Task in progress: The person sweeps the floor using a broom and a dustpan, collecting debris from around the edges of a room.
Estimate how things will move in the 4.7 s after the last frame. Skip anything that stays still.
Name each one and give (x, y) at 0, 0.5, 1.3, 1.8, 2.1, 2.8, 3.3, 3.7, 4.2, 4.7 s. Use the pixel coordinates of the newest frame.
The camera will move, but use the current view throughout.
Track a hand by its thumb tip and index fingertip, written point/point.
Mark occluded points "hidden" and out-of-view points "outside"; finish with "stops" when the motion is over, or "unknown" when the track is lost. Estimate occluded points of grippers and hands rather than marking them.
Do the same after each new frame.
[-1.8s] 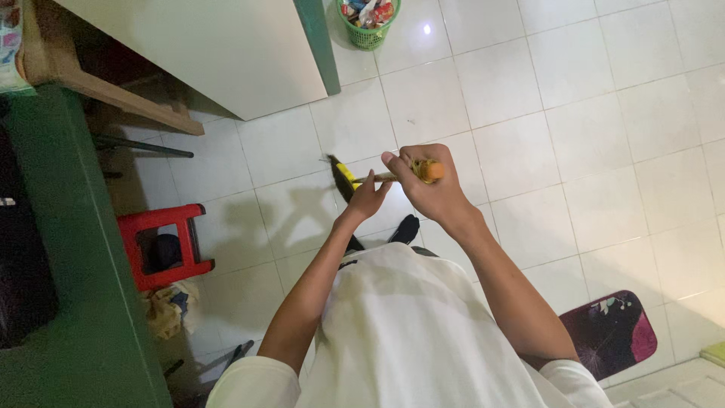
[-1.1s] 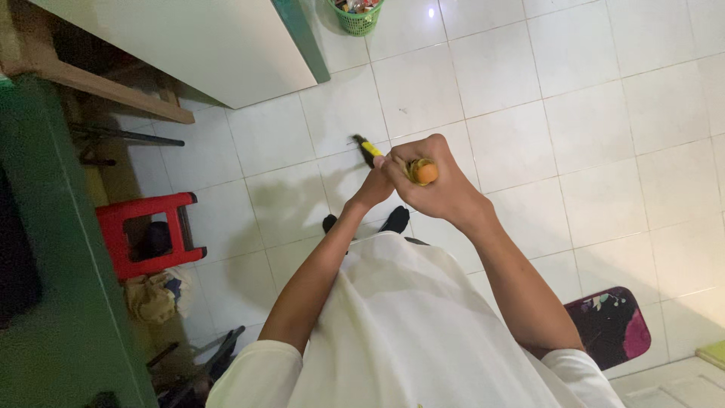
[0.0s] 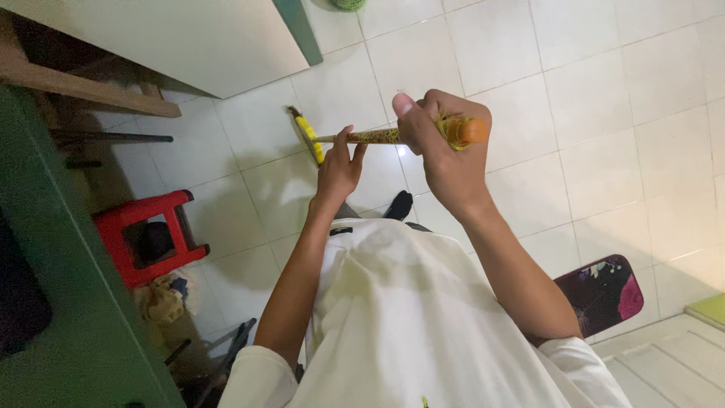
yellow broom with orange-tipped handle: (362, 137) (316, 127) (349, 128) (362, 117) (368, 116) (319, 126) (242, 144) (218, 156) (232, 157) (234, 151)
left hand: (365, 143)/(349, 125) (330, 141)/(315, 126) (358, 145)/(353, 124) (375, 141)/(376, 121) (381, 140)/(383, 124) (339, 147)/(340, 131) (263, 157)/(263, 142) (243, 168)/(238, 151) (260, 166)/(258, 145) (277, 161)/(281, 139)
right hand: (402, 99)/(437, 144) (352, 74)/(371, 115) (352, 101)/(363, 146) (350, 99)/(370, 142) (349, 104)/(368, 143) (336, 113)/(345, 174) (242, 126)/(260, 175) (207, 133)/(221, 175) (179, 139)/(191, 183) (143, 146)/(165, 192)

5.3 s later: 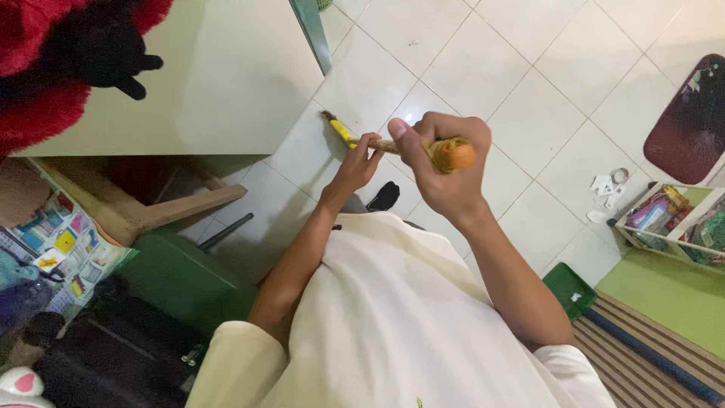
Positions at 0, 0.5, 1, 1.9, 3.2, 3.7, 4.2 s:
yellow broom with orange-tipped handle: (383, 145) (328, 140) (303, 152) (344, 153) (432, 62) (419, 71) (444, 69)
left hand: (383, 150)/(379, 137) (343, 151)/(327, 144) (322, 159)/(302, 155) (351, 160)/(342, 144) (415, 90)/(409, 76) (393, 101)/(374, 91) (413, 97)/(391, 83)
right hand: (397, 120)/(428, 163) (322, 101)/(347, 105) (294, 131)/(289, 127) (330, 130)/(354, 172) outside/(513, 23) outside/(524, 3) outside/(547, 30)

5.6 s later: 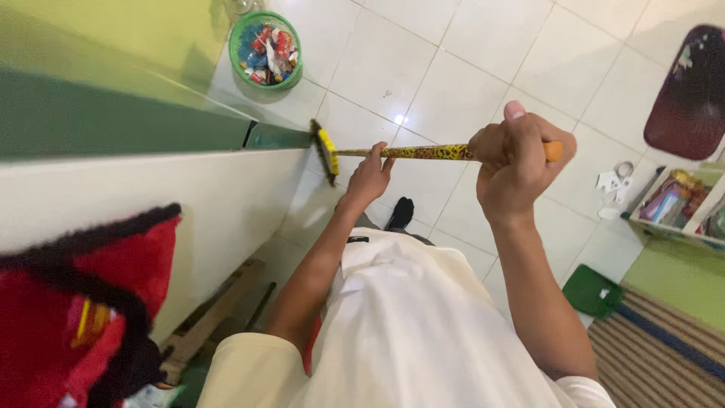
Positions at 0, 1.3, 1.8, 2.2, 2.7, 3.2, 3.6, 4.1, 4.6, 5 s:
yellow broom with orange-tipped handle: (399, 152) (442, 107) (453, 106) (443, 109) (450, 123) (500, 168) (665, 335) outside outside outside
left hand: (391, 160)/(382, 146) (429, 122)/(434, 100) (434, 119)/(436, 104) (418, 123)/(416, 109) (427, 140)/(429, 127) (459, 183)/(457, 177) (484, 250)/(495, 228) (541, 332)/(547, 316) outside outside
right hand: (517, 109)/(521, 165) (456, 98)/(478, 137) (551, 74)/(529, 141) (557, 52)/(534, 120) (523, 90)/(522, 139) (615, 183)/(594, 236) (702, 337)/(664, 376) outside outside outside

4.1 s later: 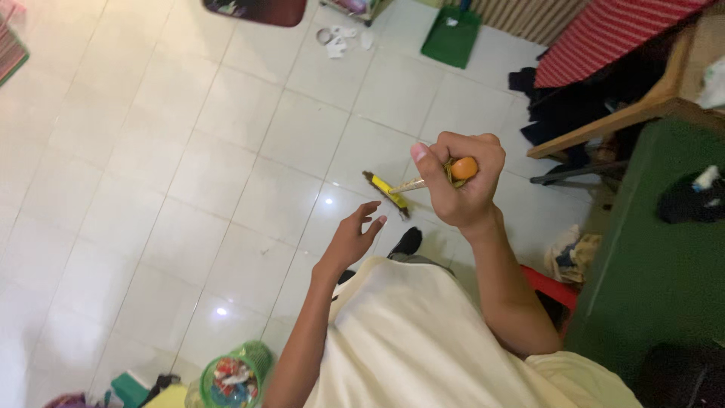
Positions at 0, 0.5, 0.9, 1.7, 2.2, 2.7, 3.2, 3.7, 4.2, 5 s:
yellow broom with orange-tipped handle: (411, 185) (557, 133) (593, 121) (575, 26) outside outside outside outside outside outside
left hand: (384, 220)/(378, 203) (500, 151)/(500, 142) (595, 114)/(608, 92) (600, 2)/outside outside outside outside outside outside outside
right hand: (419, 146)/(447, 180) (580, 99)/(589, 139) (600, 87)/(606, 124) (536, 45)/(540, 54) (522, 10)/(528, 29) (535, 2)/(537, 17) outside outside outside outside

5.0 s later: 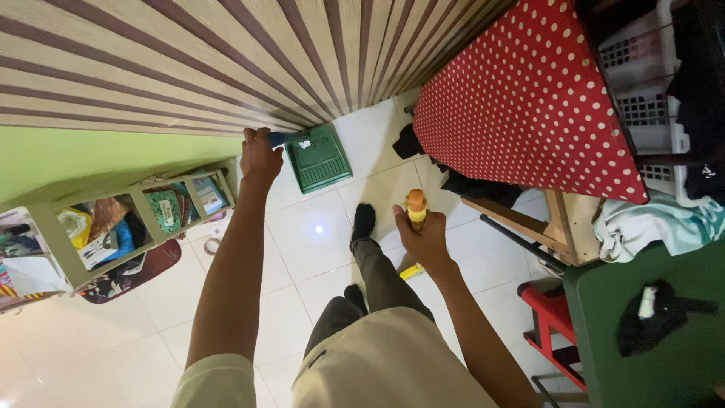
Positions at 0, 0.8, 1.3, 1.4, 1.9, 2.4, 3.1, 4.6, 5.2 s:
yellow broom with orange-tipped handle: (417, 223) (393, 269) (374, 335) (375, 351) outside outside outside outside outside
green dustpan with long blue handle: (317, 158) (314, 174) (307, 231) (308, 243) (314, 252) (306, 247) (319, 294) outside outside
left hand: (280, 151)/(267, 131) (273, 217)/(256, 205) (245, 317)/(230, 319) (244, 337)/(230, 341) (270, 392)/(279, 382) outside/(305, 402) outside outside outside
right hand: (394, 211)/(404, 225) (369, 258)/(379, 270) (348, 322)/(368, 336) (348, 337)/(369, 354) outside outside outside outside outside

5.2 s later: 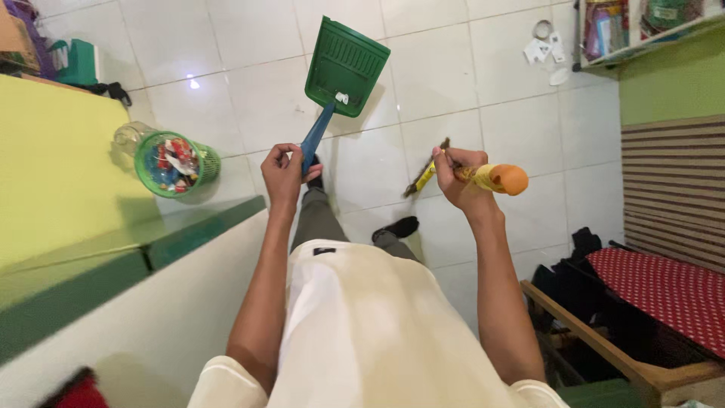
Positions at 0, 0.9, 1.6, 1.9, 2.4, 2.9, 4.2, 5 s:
yellow broom with orange-tipped handle: (463, 175) (286, 65) (291, 70) (296, 79) (304, 92) (337, 111) (513, 244) (596, 276)
green dustpan with long blue handle: (346, 69) (262, 56) (261, 53) (261, 52) (264, 58) stops
left hand: (298, 148)/(299, 151) (196, 32)/(195, 37) (185, 16)/(169, 2) (190, 21)/(164, 3) (209, 36)/(208, 33) (280, 55)/(289, 46) (570, 293)/(631, 305) (657, 324)/(723, 336)
right hand: (435, 148)/(451, 176) (265, 53)/(282, 69) (274, 59)/(286, 73) (278, 68)/(285, 84) (286, 77)/(298, 95) (319, 94)/(331, 112) (472, 221)/(477, 214) (533, 258)/(544, 252)

